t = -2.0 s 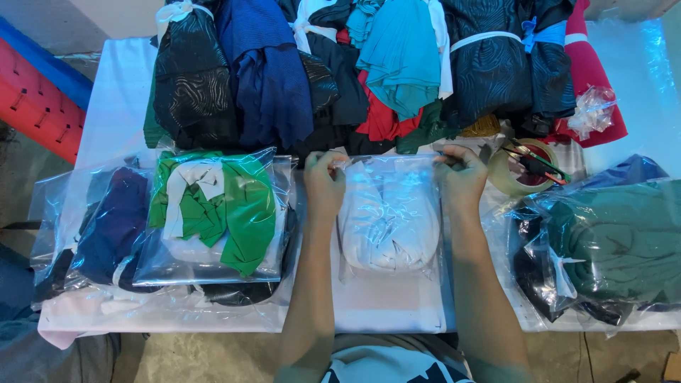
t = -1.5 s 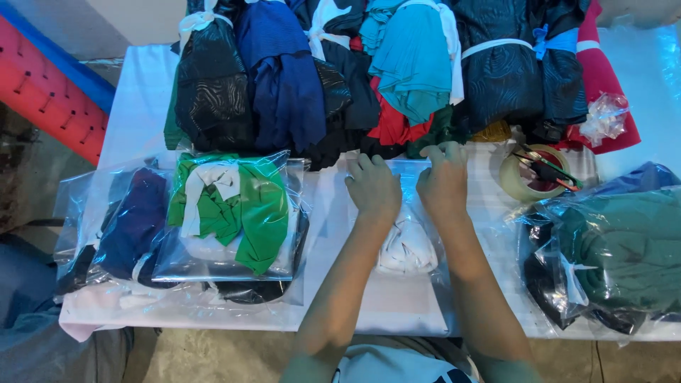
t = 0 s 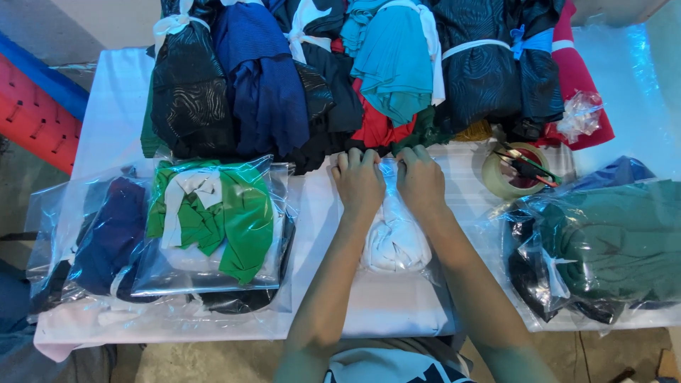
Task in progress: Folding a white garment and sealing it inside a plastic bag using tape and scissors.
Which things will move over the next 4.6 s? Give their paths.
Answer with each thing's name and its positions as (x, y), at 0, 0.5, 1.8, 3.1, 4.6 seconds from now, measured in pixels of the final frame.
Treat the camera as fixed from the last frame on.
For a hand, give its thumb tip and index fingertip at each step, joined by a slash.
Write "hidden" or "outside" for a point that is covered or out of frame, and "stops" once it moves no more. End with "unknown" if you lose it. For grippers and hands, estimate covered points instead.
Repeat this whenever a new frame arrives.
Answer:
left hand: (374, 164)/(376, 164) (374, 166)/(376, 160) (361, 177)/(365, 160) (378, 179)/(389, 166) (385, 182)/(400, 168)
right hand: (402, 162)/(399, 160) (401, 164)/(398, 160) (408, 159)/(415, 157) (404, 161)/(408, 159) (410, 166)/(410, 161)

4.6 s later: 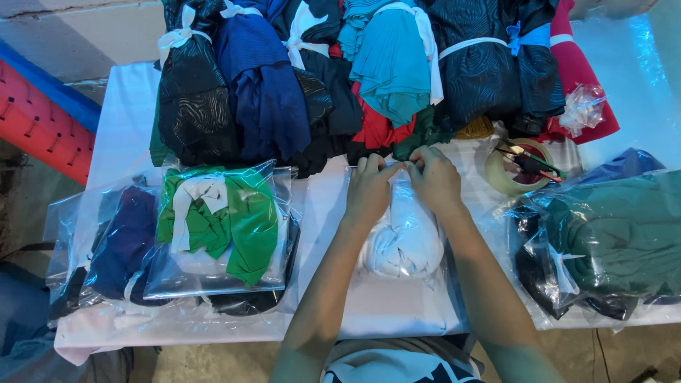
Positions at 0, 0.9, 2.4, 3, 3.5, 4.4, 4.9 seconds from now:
left hand: (386, 183)/(400, 168) (348, 170)/(344, 163) (362, 166)/(357, 172) (349, 167)/(343, 166) (341, 152)/(345, 151) (372, 169)/(380, 170) (374, 172)/(379, 167)
right hand: (411, 166)/(411, 161) (409, 168)/(409, 162) (402, 169)/(389, 169) (402, 171)/(390, 172) (404, 172)/(393, 172) (402, 164)/(394, 164) (401, 167)/(394, 166)

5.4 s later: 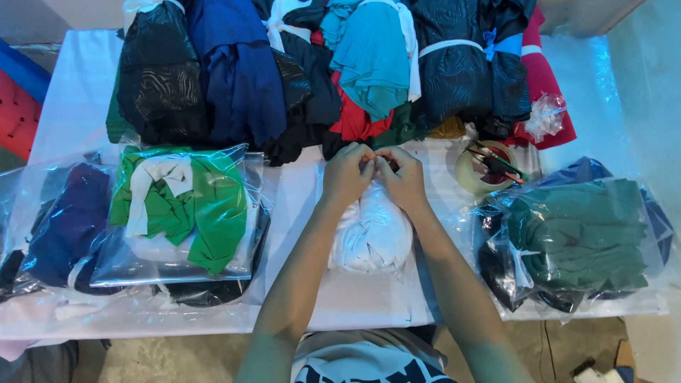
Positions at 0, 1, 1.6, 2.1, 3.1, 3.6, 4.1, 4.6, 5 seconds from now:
roll of clear tape: (485, 168) (473, 163) (393, 154) (348, 133) (362, 136) (359, 135) (361, 132) (354, 137) (385, 141)
small black thread scissors: (498, 164) hidden hidden (449, 152) (470, 155) stops
left hand: (371, 162)/(374, 160) (374, 162)/(376, 160) (408, 192)/(393, 127) (325, 136)/(337, 120) (336, 131)/(342, 116) (348, 137)/(348, 126) (324, 129)/(347, 122) (319, 128)/(352, 118) (362, 143)/(374, 127)
right hand: (381, 157)/(373, 154) (468, 156)/(488, 137) (385, 164)/(393, 131) (423, 146)/(450, 145) (359, 163)/(388, 118) (365, 163)/(398, 120) (383, 151)/(391, 130) (372, 155)/(382, 130) (401, 145)/(408, 121)

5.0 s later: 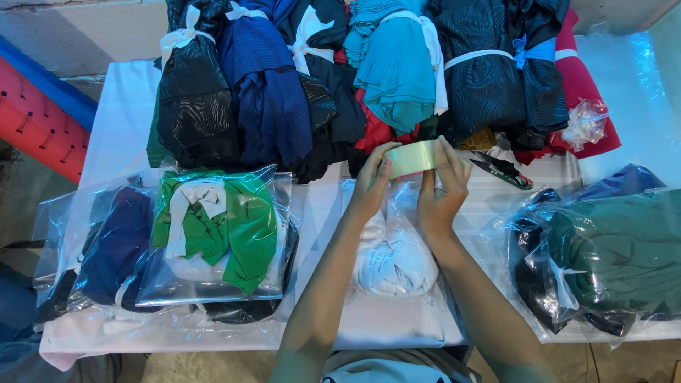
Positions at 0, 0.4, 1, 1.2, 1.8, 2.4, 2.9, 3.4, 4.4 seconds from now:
roll of clear tape: (412, 159) (407, 163) (397, 160) (396, 164) (395, 165) (396, 166) (394, 164) stops
left hand: (388, 160)/(400, 144) (387, 161)/(397, 158) (382, 162)/(395, 149) (383, 161)/(394, 155) (389, 161)/(388, 164) (393, 163)/(390, 166) (387, 160)/(386, 165) stops
right hand: (428, 162)/(435, 139) (423, 162)/(428, 139) (398, 171)/(420, 141) (407, 162)/(414, 150) (409, 157)/(408, 177) (423, 152)/(414, 180) (415, 153)/(410, 180) (400, 157)/(405, 157) (410, 159)/(413, 145)

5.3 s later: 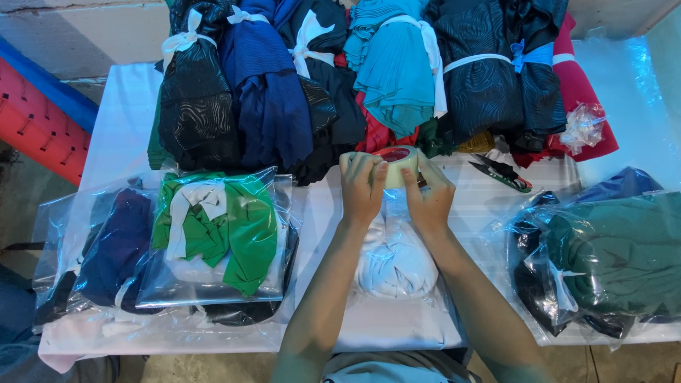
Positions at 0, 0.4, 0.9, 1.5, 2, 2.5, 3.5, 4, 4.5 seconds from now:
left hand: (384, 162)/(384, 170) (382, 161)/(380, 170) (391, 168)/(385, 169) (400, 167)/(389, 168) (390, 163)/(383, 168) (388, 162)/(383, 169) (401, 168)/(388, 171) stops
right hand: (406, 160)/(414, 150) (409, 164)/(415, 151) (413, 165)/(413, 159) (414, 169)/(412, 170) (425, 167)/(419, 171) (415, 168)/(416, 162) (416, 170)/(413, 175) (415, 168)/(414, 166) (418, 169)/(415, 174)

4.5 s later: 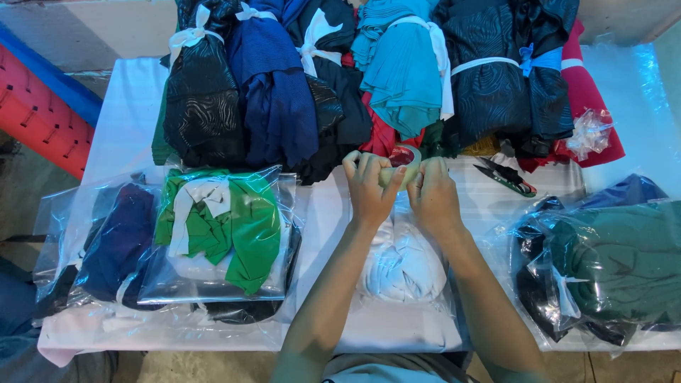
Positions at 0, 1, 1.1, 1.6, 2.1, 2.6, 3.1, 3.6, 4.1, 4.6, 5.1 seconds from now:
roll of clear tape: (401, 166) (401, 166) (401, 166) (401, 168) (396, 169) (415, 180) (431, 190) (429, 192) (429, 202) (416, 188) (424, 201)
left hand: (405, 169)/(391, 172) (402, 167)/(390, 169) (404, 168)/(390, 170) (403, 169)/(390, 168) (373, 158)/(383, 153) (419, 157)/(425, 124) (439, 199)/(445, 145) (446, 199)/(450, 168) (442, 186)/(450, 184) (436, 160)/(445, 155) (440, 185)/(427, 161)
right hand: (423, 171)/(420, 177) (420, 174)/(420, 177) (421, 175)/(418, 179) (424, 177)/(421, 185) (423, 183)/(419, 196) (433, 164)/(434, 174) (440, 175)/(441, 170) (446, 180)/(445, 169) (452, 185)/(443, 163) (446, 170)/(439, 156) (452, 172)/(445, 177)

